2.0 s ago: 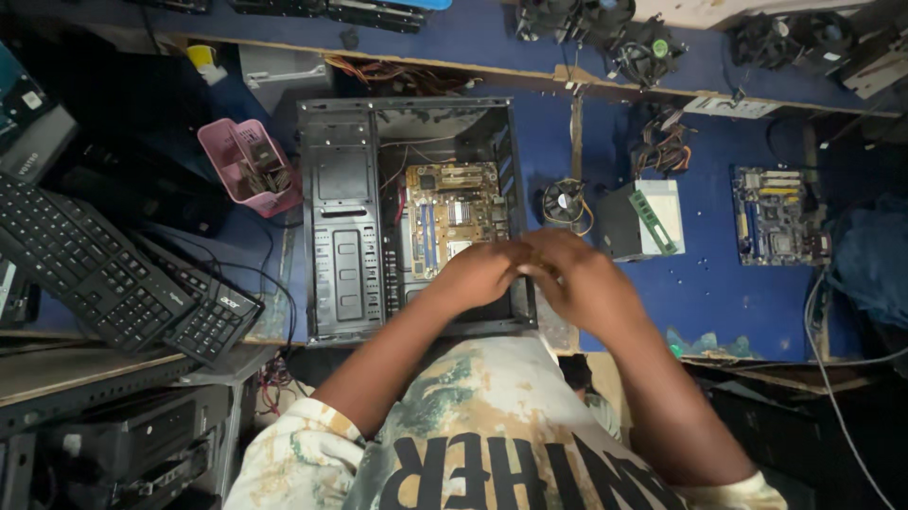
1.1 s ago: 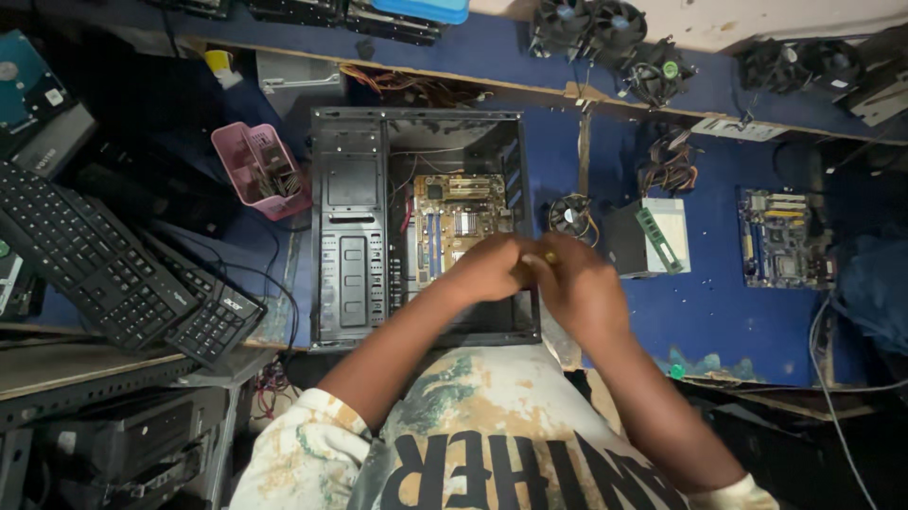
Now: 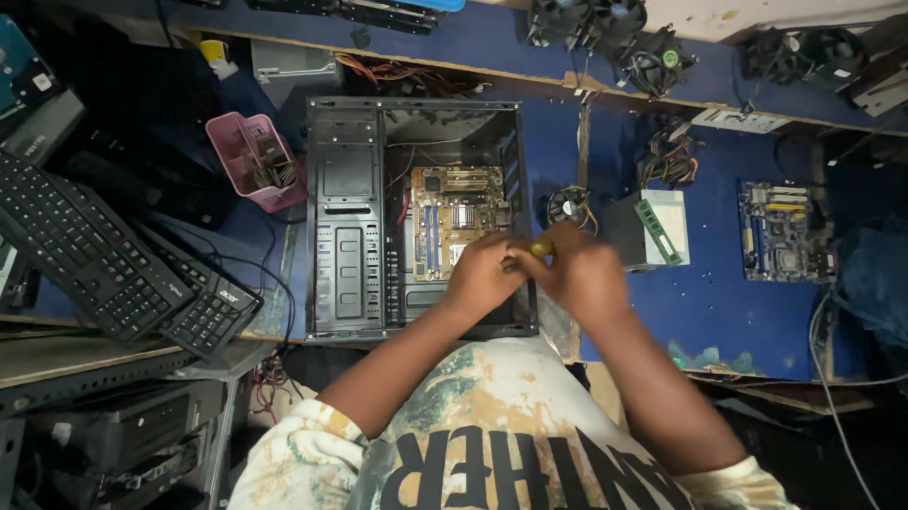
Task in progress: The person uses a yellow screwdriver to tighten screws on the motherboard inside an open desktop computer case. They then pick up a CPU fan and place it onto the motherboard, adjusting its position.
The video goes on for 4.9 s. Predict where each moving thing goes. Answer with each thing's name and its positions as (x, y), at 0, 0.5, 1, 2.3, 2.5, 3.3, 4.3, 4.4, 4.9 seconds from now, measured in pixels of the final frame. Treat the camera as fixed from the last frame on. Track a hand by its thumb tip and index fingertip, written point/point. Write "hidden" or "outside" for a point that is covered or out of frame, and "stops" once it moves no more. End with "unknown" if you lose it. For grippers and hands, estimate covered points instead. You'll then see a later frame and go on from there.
yellow screwdriver: (538, 251) (544, 256) (520, 264) (377, 261) (386, 268) (401, 281) (526, 243) stops
left hand: (529, 268)/(532, 252) (523, 281)/(520, 262) (522, 278)/(523, 262) (381, 255)/(378, 252) (391, 265)/(388, 260) (416, 282)/(412, 273) (518, 263)/(524, 240) stops
right hand: (517, 254)/(548, 246) (508, 282)/(532, 275) (519, 213)/(527, 252) (558, 285)/(552, 282) (554, 313)/(555, 311) (538, 358)/(538, 354) (518, 253)/(522, 222) stops

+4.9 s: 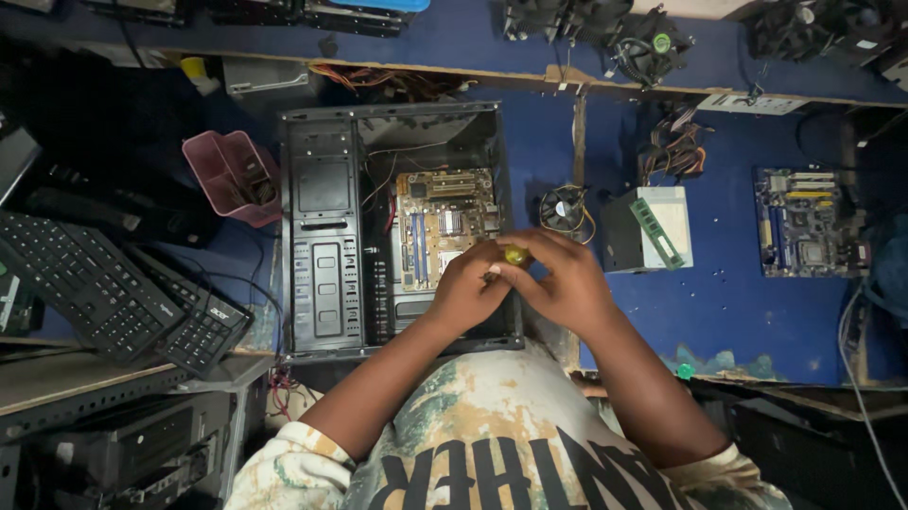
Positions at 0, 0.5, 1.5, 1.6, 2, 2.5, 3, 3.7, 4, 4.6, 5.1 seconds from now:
yellow screwdriver: (514, 256) (513, 264) (502, 267) (507, 272) (512, 272) (505, 270) (497, 283) (501, 278) (488, 272) (398, 304) (326, 349)
left hand: (511, 276)/(515, 254) (508, 286)/(514, 263) (506, 284)/(508, 261) (506, 284)/(505, 260) (504, 289)/(507, 270) (505, 286)/(504, 258) (504, 291)/(511, 263) (498, 286)/(500, 272) (498, 281)/(498, 265) (438, 305)/(425, 283) (370, 338)/(339, 324)
right hand: (499, 269)/(502, 238) (508, 282)/(498, 245) (504, 285)/(502, 248) (491, 286)/(503, 262) (502, 284)/(509, 256) (500, 284)/(502, 260) (508, 290)/(491, 270) (504, 294)/(496, 245) (536, 284)/(529, 220) (530, 294)/(524, 256) (524, 292)/(509, 288)

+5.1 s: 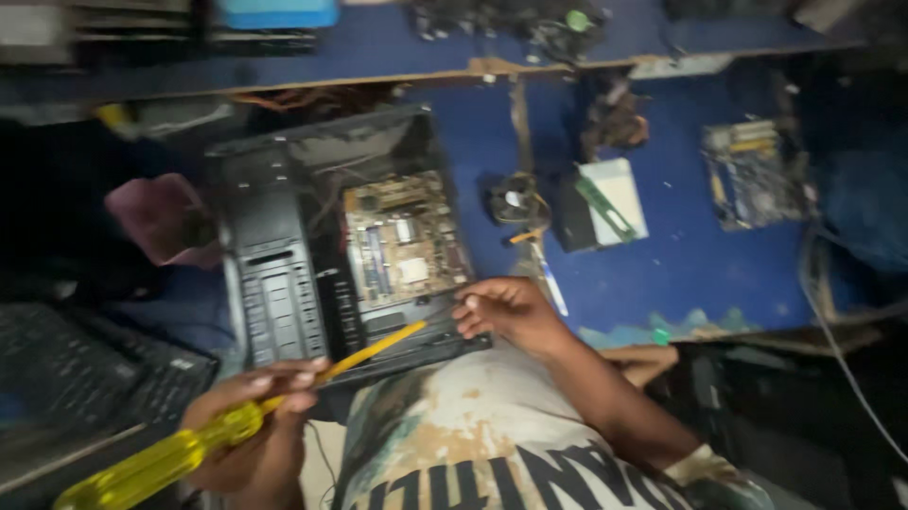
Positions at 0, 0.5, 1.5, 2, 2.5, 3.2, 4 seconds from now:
yellow screwdriver: (255, 411) (273, 333) (296, 330) (295, 331) (285, 336) (293, 336) (268, 338)
left hand: (305, 388)/(266, 382) (281, 318)/(270, 325) (296, 329)/(284, 329) (288, 327)/(284, 327) (273, 306)/(284, 306) (282, 290)/(299, 295) (262, 331)/(259, 331)
right hand: (474, 300)/(460, 298) (574, 320)/(577, 313) (579, 284)/(580, 278) (576, 287)/(581, 284) (580, 287)/(582, 285) (608, 280)/(606, 277) (707, 243)/(718, 237)

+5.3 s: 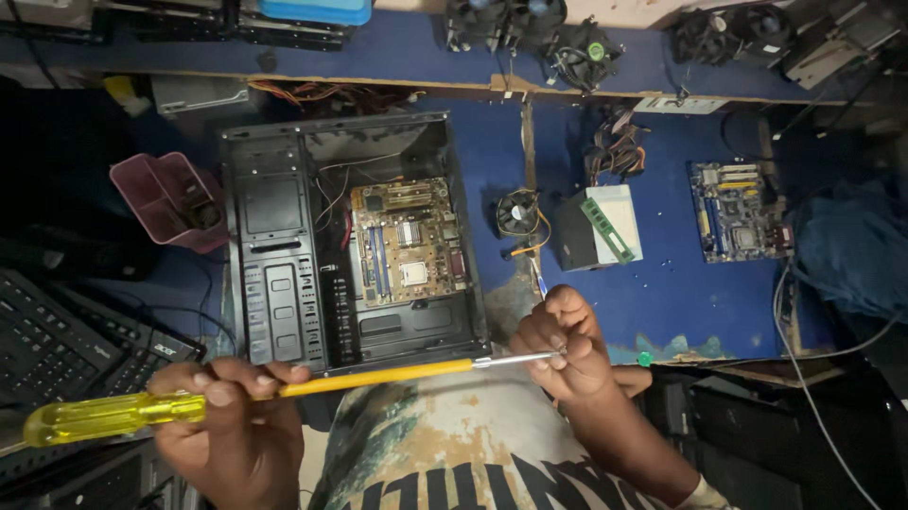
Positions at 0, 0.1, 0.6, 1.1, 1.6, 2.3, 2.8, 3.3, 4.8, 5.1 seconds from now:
yellow screwdriver: (270, 392) (269, 392) (262, 391) (261, 391) (263, 428) (236, 410) (205, 415) (188, 406) (470, 280) (470, 277)
left hand: (216, 383)/(214, 390) (216, 383)/(215, 390) (209, 379)/(209, 388) (212, 381)/(207, 384) (206, 454)/(213, 428) (243, 406)/(213, 403) (206, 406)/(174, 400) (203, 393)/(167, 389) (465, 296)/(465, 272) (465, 295)/(465, 276)
right hand: (593, 347)/(552, 310) (589, 350)/(550, 312) (577, 343)/(545, 310) (570, 340)/(543, 311) (542, 317)/(535, 301) (526, 307)/(516, 296) (506, 304)/(498, 295) (499, 291)/(481, 298) (467, 297)/(456, 254) (466, 295)/(455, 254)

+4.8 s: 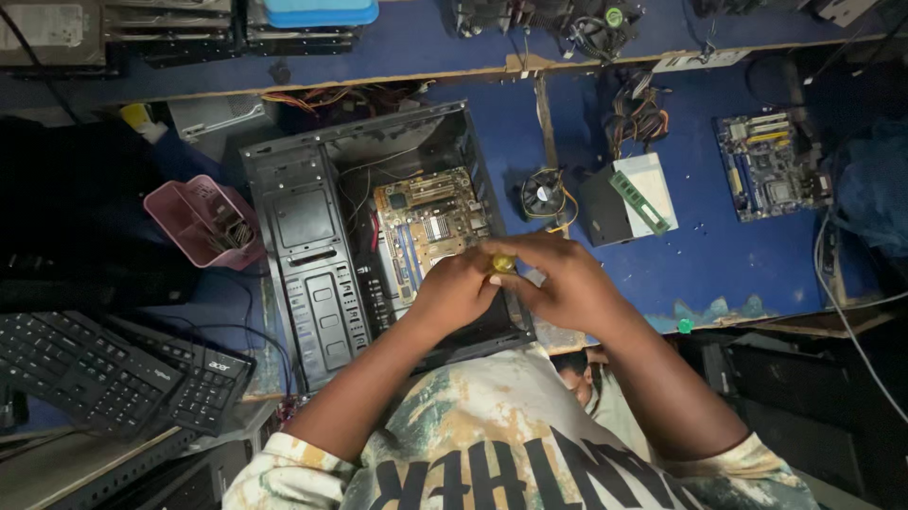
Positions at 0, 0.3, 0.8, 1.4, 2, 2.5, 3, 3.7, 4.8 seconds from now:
yellow screwdriver: (501, 265) (500, 262) (500, 263) (497, 265) (486, 280) (490, 269) (497, 267) (488, 273) (405, 276)
left hand: (495, 282)/(494, 258) (495, 280)/(493, 261) (495, 279)/(496, 259) (495, 282)/(495, 257) (498, 285)/(500, 252) (484, 286)/(499, 271) (507, 281)/(502, 260) (484, 290)/(489, 273) (434, 281)/(421, 264)
right hand: (501, 283)/(486, 242) (500, 281)/(486, 242) (500, 281)/(486, 243) (486, 286)/(492, 250) (504, 285)/(476, 258) (472, 282)/(477, 264) (499, 285)/(494, 266) (469, 281)/(503, 271) (518, 276)/(512, 235)

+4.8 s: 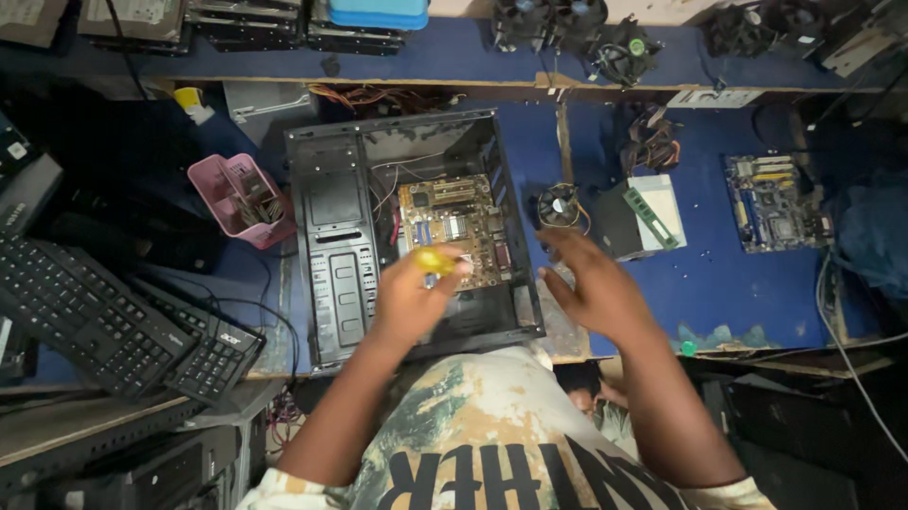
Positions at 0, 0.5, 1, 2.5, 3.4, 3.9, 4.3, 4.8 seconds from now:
yellow screwdriver: (438, 262) (352, 265) (331, 252) (352, 221) (373, 203) (372, 203) (373, 199) (400, 189)
left hand: (465, 269)/(454, 252) (374, 260)/(360, 256) (349, 246)/(332, 241) (377, 216)/(360, 209) (394, 194)/(381, 192) (397, 196)/(384, 193) (399, 191)/(390, 186) (404, 195)/(410, 169)
right hand: (544, 274)/(542, 234) (497, 330)/(495, 322) (491, 316)/(488, 309) (490, 329)/(487, 323) (494, 336)/(490, 327) (493, 334)/(489, 325) (492, 335)/(488, 325) (477, 298)/(471, 284)

